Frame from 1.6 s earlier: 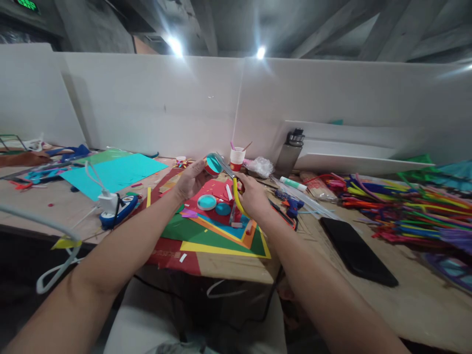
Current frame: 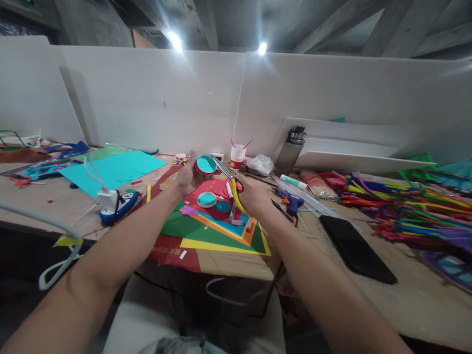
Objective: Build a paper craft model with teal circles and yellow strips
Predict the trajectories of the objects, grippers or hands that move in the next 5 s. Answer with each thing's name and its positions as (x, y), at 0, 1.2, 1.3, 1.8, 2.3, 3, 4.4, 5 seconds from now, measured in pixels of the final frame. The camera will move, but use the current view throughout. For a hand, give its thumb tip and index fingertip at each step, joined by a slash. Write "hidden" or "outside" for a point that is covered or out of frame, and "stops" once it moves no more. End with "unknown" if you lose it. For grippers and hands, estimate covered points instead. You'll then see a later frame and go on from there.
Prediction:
left hand: (191, 147)/(213, 159) (193, 149)/(209, 169) (197, 151)/(213, 171) (192, 151)/(214, 171) (197, 155)/(211, 167) (198, 154)/(218, 171) (192, 153)/(213, 168) (198, 155)/(215, 169)

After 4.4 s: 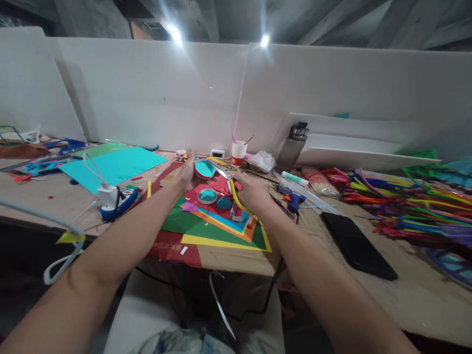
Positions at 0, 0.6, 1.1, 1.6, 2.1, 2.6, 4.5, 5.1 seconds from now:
yellow and red handled scissors: (232, 183) (232, 183) (232, 182) (232, 183) (232, 184) (242, 180) hidden (233, 180)
red cup piece with teal circle: (204, 170) (205, 171) (203, 167) (204, 171) (202, 171) (205, 163) (213, 161) (212, 158)
left hand: (193, 149)/(214, 164) (199, 151)/(216, 165) (195, 147)/(211, 165) (199, 150)/(208, 172) (198, 151)/(206, 171) (198, 149)/(210, 155) (226, 171)/(208, 153) (219, 165)/(209, 151)

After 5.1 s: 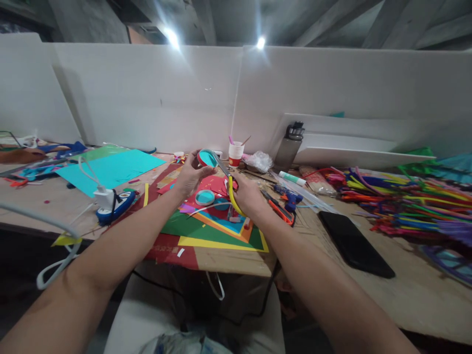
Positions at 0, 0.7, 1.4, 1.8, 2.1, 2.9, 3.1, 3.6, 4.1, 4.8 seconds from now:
yellow and red handled scissors: (230, 181) (231, 179) (232, 180) (231, 180) (231, 180) (236, 178) (237, 178) (238, 175) (243, 173) (230, 180)
red cup piece with teal circle: (207, 159) (206, 158) (206, 159) (209, 166) (205, 165) (212, 165) (220, 172) (228, 177) (217, 164) (213, 156)
left hand: (215, 167)/(205, 153) (209, 163)/(205, 158) (200, 157)/(210, 159) (203, 163)/(212, 168) (194, 154)/(209, 163) (217, 177)/(211, 156) (227, 186)/(220, 161) (222, 171)/(230, 169) (213, 163)/(218, 159) (218, 168)/(209, 148)

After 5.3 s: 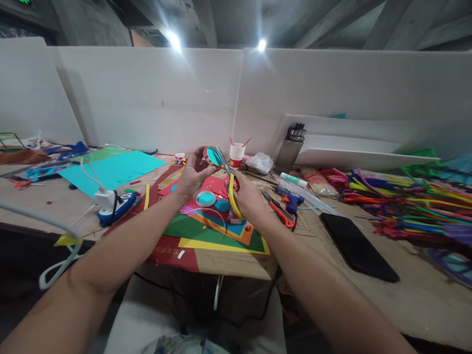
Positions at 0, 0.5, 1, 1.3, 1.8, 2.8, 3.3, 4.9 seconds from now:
red cup piece with teal circle: (212, 156) (208, 154) (209, 156) (206, 156) (208, 160) (207, 165) (203, 165) hidden
left hand: (216, 168)/(208, 148) (208, 161)/(206, 150) (208, 162)/(208, 152) (203, 159)/(206, 155) (202, 160)/(208, 157) (197, 159)/(208, 162) (195, 157)/(208, 162) unknown

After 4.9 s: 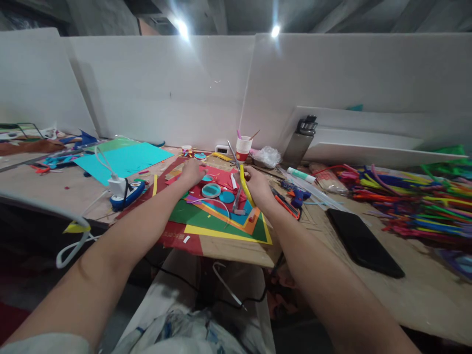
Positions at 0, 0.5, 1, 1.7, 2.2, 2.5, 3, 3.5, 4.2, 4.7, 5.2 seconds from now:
yellow and red handled scissors: (241, 174) (241, 174) (244, 170) (250, 166) (245, 170) (250, 167) (232, 177) stops
white-rimmed cup piece with teal circle: (211, 191) (212, 186) (224, 169) (231, 170) (226, 175) (227, 171) (210, 160) (207, 158) (214, 159) (209, 158) (210, 160)
right hand: (235, 175)/(235, 169) (235, 174)/(235, 171) (232, 173)/(238, 163) (240, 171)/(245, 159) (234, 171)/(239, 167) (242, 161)/(245, 159) (222, 177)/(226, 182) (217, 185)/(223, 188) (222, 179)/(228, 186) (218, 182)/(227, 192) (218, 181)/(227, 191)

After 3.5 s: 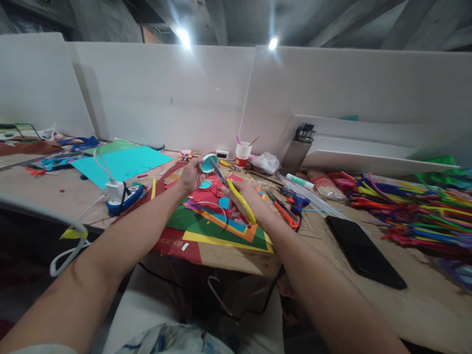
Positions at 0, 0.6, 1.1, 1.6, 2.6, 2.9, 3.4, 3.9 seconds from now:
left hand: (204, 159)/(215, 153) (209, 161)/(221, 159) (201, 150)/(217, 159) stops
right hand: (218, 190)/(223, 194) (222, 185)/(229, 191) (219, 188)/(228, 198) (219, 186)/(228, 197) (219, 189)/(227, 197) (218, 190)/(226, 196) (220, 187)/(228, 199) (225, 184)/(232, 207)

